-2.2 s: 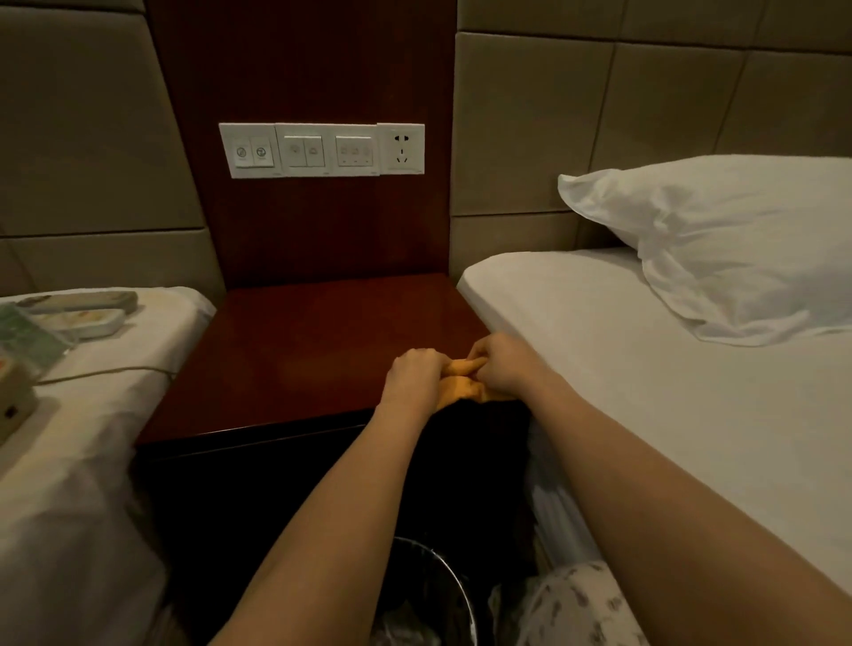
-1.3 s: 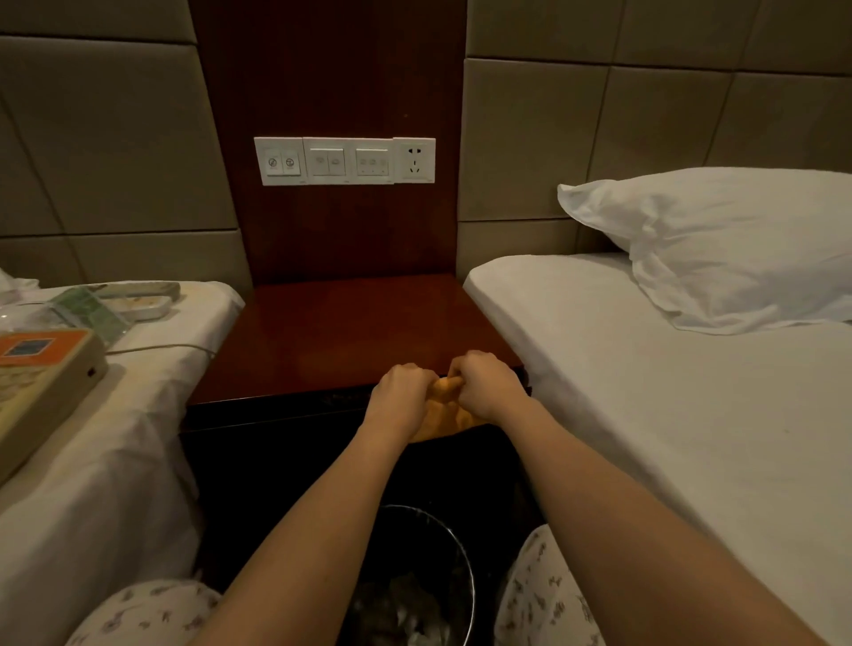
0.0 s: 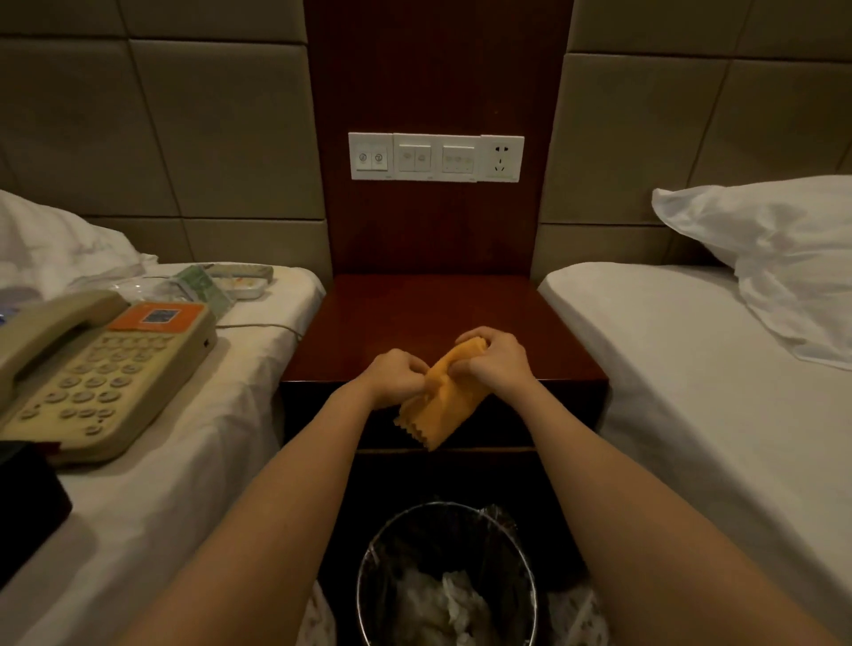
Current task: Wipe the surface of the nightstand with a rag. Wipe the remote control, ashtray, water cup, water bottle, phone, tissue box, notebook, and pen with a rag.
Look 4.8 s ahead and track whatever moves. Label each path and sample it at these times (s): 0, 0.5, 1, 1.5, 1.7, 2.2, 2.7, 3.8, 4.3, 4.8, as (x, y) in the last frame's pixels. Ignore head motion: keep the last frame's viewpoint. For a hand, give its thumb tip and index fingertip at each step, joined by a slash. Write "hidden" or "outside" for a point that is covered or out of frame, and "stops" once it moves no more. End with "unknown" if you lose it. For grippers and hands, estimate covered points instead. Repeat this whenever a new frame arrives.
orange rag: (443, 394) (379, 299) (338, 274) (332, 281) (330, 284) (351, 288) (405, 335) (478, 516) (472, 552) (475, 543)
grey TV remote: (237, 272) (237, 272) (237, 272) (237, 272) (227, 263) (270, 276) (350, 301) (424, 538) (429, 579) (428, 604)
left hand: (432, 384)/(438, 394) (364, 297)/(363, 300) (283, 266)/(286, 258) (274, 281)/(262, 280) (275, 272)/(265, 271) (313, 247)/(315, 244) (400, 314)/(397, 307) (441, 470)/(461, 495) (441, 514)/(460, 546) (469, 535)/(473, 550)
right hand: (449, 362)/(450, 342) (359, 273)/(386, 296) (325, 257)/(349, 268) (323, 268)/(344, 274) (322, 270)/(340, 276) (342, 271)/(362, 279) (386, 306)/(399, 317) (468, 464)/(464, 470) (456, 503)/(458, 505) (462, 511)/(459, 505)

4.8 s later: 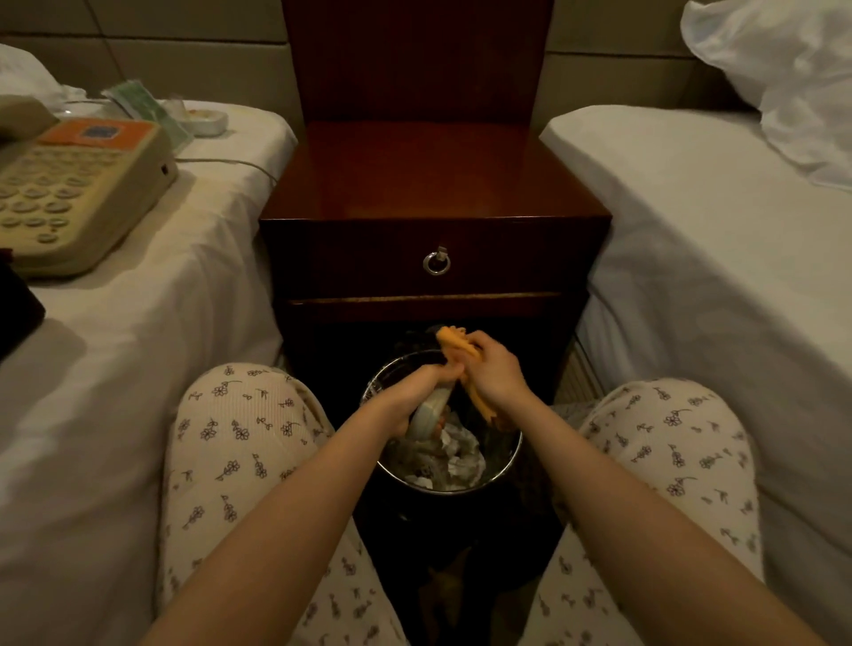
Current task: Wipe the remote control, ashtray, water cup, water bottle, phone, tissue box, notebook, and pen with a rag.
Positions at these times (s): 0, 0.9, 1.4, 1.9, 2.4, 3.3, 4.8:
orange rag: (469, 373) (476, 385) (442, 396) (418, 375) (433, 369) (472, 343) (454, 390)
grey TV remote: (430, 408) (433, 383) (420, 380) (381, 340) (392, 358) (434, 408) (419, 368)
left hand: (464, 363)/(467, 378) (440, 350)/(455, 378) (423, 346)/(444, 360) (391, 337)/(391, 346) (379, 345)/(398, 342) (472, 372)/(469, 398) (401, 306)/(432, 343)
right hand: (457, 345)/(454, 343) (476, 345)/(479, 335) (436, 361)/(435, 356) (409, 379)/(411, 353) (429, 368)/(435, 349) (472, 334)/(472, 324) (444, 359)/(446, 362)

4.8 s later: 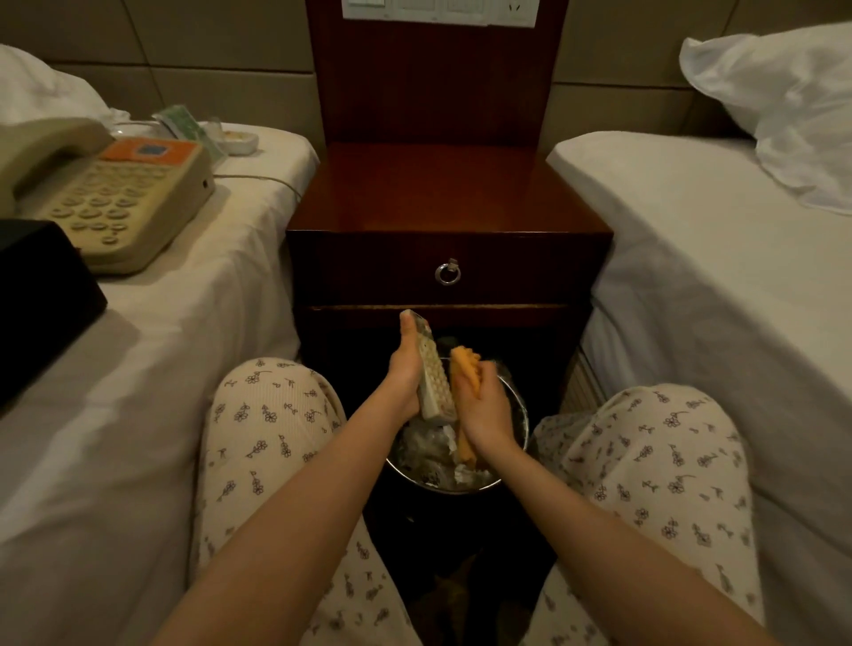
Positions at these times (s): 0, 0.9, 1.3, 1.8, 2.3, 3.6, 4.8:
orange rag: (463, 393) (422, 261) (369, 149) (305, 104) (268, 121) (345, 93) (483, 300)
grey TV remote: (431, 369) (373, 204) (311, 125) (248, 92) (221, 123) (231, 129) (231, 129)
white air-conditioner remote: (232, 141) (232, 141) (232, 141) (232, 141) (232, 141) (284, 65) (443, 333)
left hand: (415, 312)/(442, 348) (327, 155)/(356, 202) (246, 92)/(247, 113) (202, 43)/(194, 87) (189, 70)/(175, 97) (219, 13)/(222, 37) (423, 298)/(456, 316)
right hand: (455, 362)/(456, 366) (392, 222)/(436, 210) (332, 133)/(369, 101) (275, 95)/(301, 70) (246, 120)/(259, 96) (323, 73)/(324, 87) (468, 264)/(471, 263)

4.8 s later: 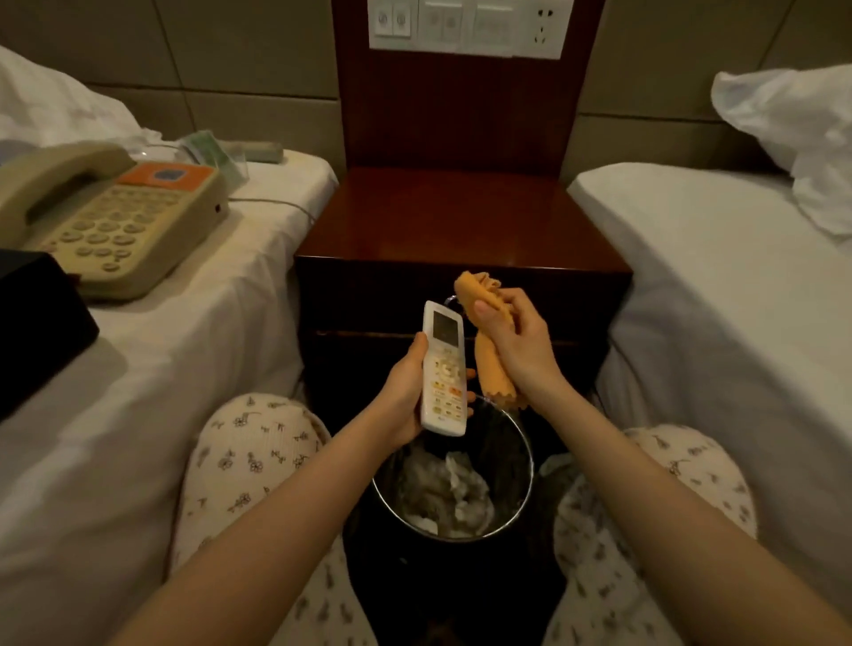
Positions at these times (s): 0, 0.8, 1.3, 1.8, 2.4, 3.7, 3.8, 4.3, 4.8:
orange rag: (487, 340) (457, 386) (473, 357) (481, 363) (444, 399) (454, 409) (441, 411) (458, 410) (474, 375)
white air-conditioner remote: (445, 369) (448, 419) (463, 427) (451, 409) (419, 402) (430, 403) (425, 413) (426, 406) (449, 406)
left hand: (425, 332)/(459, 351) (432, 369)/(460, 395) (460, 377)/(479, 403) (437, 379)/(464, 397) (421, 378)/(451, 389) (414, 380)/(447, 402) (429, 374)/(462, 394) (418, 371)/(445, 385) (431, 369)/(458, 387)
right hand: (473, 301)/(477, 300) (449, 353)/(453, 346) (472, 340)/(477, 341) (485, 351)/(489, 345) (449, 381)/(447, 374) (446, 381)/(446, 373) (436, 384)/(435, 377) (458, 393)/(456, 387) (475, 365)/(475, 361)

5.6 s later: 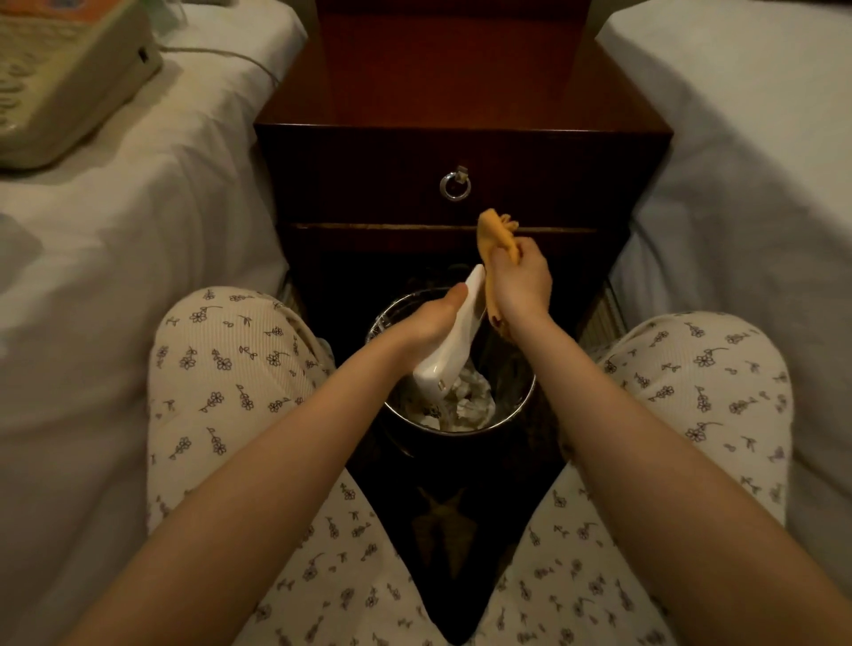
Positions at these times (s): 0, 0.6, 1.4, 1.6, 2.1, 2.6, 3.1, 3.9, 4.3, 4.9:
orange rag: (494, 262) (504, 279) (481, 293) (429, 291) (439, 203) (366, 75) outside (241, 23) (252, 3) (400, 6)
white air-conditioner remote: (455, 333) (454, 327) (423, 288) (395, 276) (359, 165) outside outside outside outside outside
clear acrylic holder with green cards: (162, 13) (162, 13) (162, 13) (162, 13) (162, 13) (162, 13) (162, 13) (162, 13) (147, 8) outside
left hand: (463, 285)/(460, 307) (460, 275)/(455, 303) (397, 242)/(421, 262) (376, 233)/(406, 252) (326, 124)/(348, 170) outside/(275, 4) outside outside outside outside
right hand: (497, 243)/(491, 243) (516, 252)/(510, 251) (483, 273)/(481, 272) (395, 293)/(417, 259) (374, 202)/(422, 152) outside/(347, 32) outside outside/(233, 12) outside outside

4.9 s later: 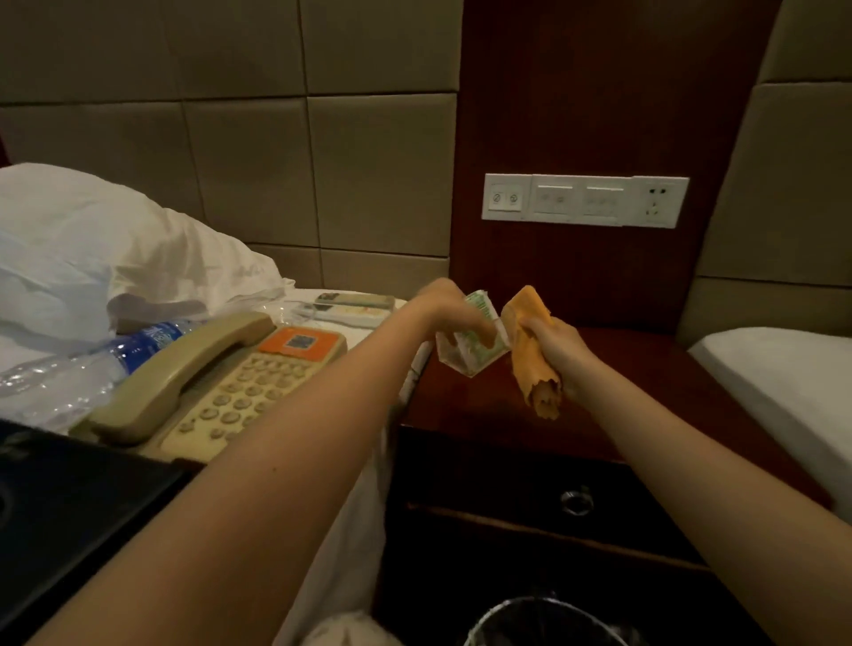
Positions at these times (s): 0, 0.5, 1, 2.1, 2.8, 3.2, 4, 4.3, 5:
orange rag: (531, 349) (631, 533) (616, 567) (618, 605) (600, 610) (643, 603) (622, 579) (597, 616) outside
clear acrylic holder with green cards: (473, 336) (559, 521) (564, 603) (575, 605) (537, 565) (586, 564) (572, 594) (541, 574) (541, 556)
left hand: (494, 338)/(471, 321) (581, 547)/(561, 475) (581, 635)/(561, 557) outside/(558, 557) (584, 613)/(494, 522) (576, 556)/(563, 528) (590, 624)/(558, 584) (569, 590)/(534, 580) (569, 541)/(550, 562)
right hand: (521, 317)/(525, 320) (595, 490)/(587, 504) (602, 533)/(589, 536) (601, 562)/(602, 564) (577, 552)/(572, 548) (617, 548)/(589, 540) (613, 543)/(608, 530) (592, 573)/(591, 561) (591, 592)/(575, 586)

